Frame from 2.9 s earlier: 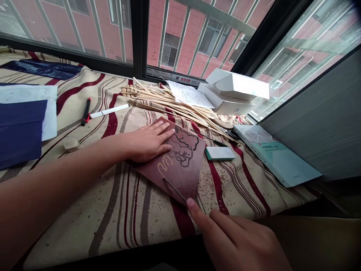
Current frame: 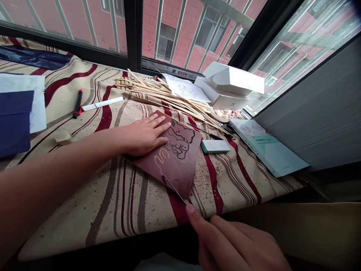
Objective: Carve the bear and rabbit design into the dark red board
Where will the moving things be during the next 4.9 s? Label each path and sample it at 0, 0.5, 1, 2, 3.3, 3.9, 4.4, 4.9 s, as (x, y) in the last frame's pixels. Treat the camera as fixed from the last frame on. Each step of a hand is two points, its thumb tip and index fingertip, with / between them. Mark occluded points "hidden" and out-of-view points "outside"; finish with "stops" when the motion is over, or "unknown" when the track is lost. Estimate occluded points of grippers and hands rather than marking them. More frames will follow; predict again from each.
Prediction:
black-handled metal carving file: hidden (184, 201) (183, 202) (184, 210) (192, 203) (196, 206) (191, 202) (186, 202)

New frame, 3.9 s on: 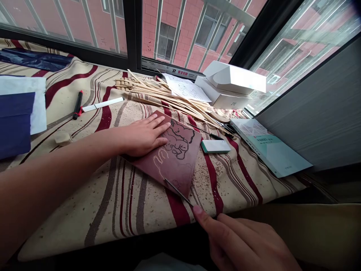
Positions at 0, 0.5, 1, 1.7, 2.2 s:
black-handled metal carving file: (194, 207) (189, 202) (185, 202) (187, 208) (196, 213)
right hand: (217, 225)/(196, 216) (210, 221)/(192, 212) (208, 224)/(190, 214) (208, 223)/(188, 212) (213, 231)/(193, 217)

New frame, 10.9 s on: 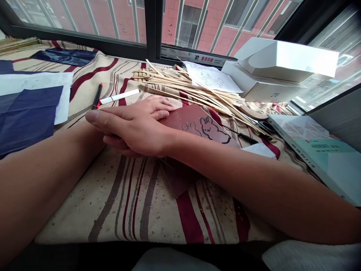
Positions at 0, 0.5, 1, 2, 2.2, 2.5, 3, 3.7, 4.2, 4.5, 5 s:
dark red board: (189, 134) (189, 132) (184, 145) (188, 147) stops
black-handled metal carving file: hidden hidden outside hidden hidden hidden hidden (219, 135) (220, 176) (221, 183) (203, 180)
white and green sanding block: (259, 151) (259, 151) (259, 151) (169, 158) (170, 172) (172, 160) (177, 139) (218, 115) stops
left hand: (168, 114)/(174, 111) (168, 113)/(173, 111) (172, 112)/(174, 113) (172, 120)/(176, 116) (171, 123)/(177, 118) (170, 118)/(177, 115) (168, 117)/(176, 113) (171, 123)/(178, 115) (173, 127)/(181, 119) stops

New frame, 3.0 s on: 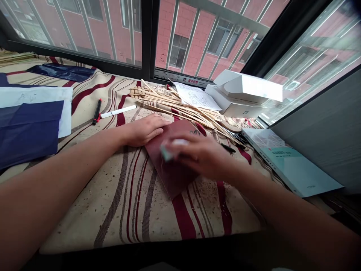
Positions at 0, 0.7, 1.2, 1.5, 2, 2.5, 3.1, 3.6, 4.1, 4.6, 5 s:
black-handled metal carving file: hidden (204, 145) (208, 177) (209, 183) (194, 182) (194, 183) (193, 186) (194, 184) (192, 183) (189, 180) (195, 183)
white and green sanding block: (172, 148) (205, 128) stops
left hand: (163, 129)/(170, 125) (166, 134)/(171, 127) (168, 138)/(174, 130) (168, 138)/(174, 131) (168, 138)/(174, 131) (169, 138)/(174, 131) (169, 141)/(176, 130) stops
right hand: (177, 151)/(165, 145) (202, 146)/(201, 149) (212, 179)/(204, 172) (214, 183)/(204, 177) (212, 187)/(193, 178) (216, 188)/(194, 181) (223, 195)/(193, 183) (221, 193)/(192, 182) (226, 190)/(193, 181) stops

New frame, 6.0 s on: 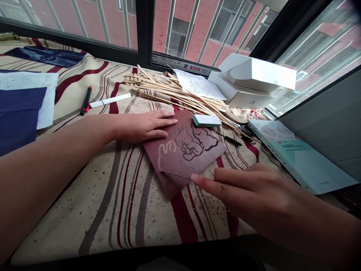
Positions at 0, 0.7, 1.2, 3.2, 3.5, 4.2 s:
dark red board: (181, 149) (181, 149) (181, 149) (181, 149) (181, 149) (174, 154)
black-handled metal carving file: (193, 179) (200, 180) (196, 126) (229, 136) stops
left hand: (167, 135)/(177, 123) (170, 129)/(176, 122) (170, 122)/(169, 116) unknown
right hand: (228, 186)/(193, 178) (205, 175)/(204, 185) (193, 130)/(193, 140) (231, 132)/(231, 125) (221, 125)/(212, 115) unknown

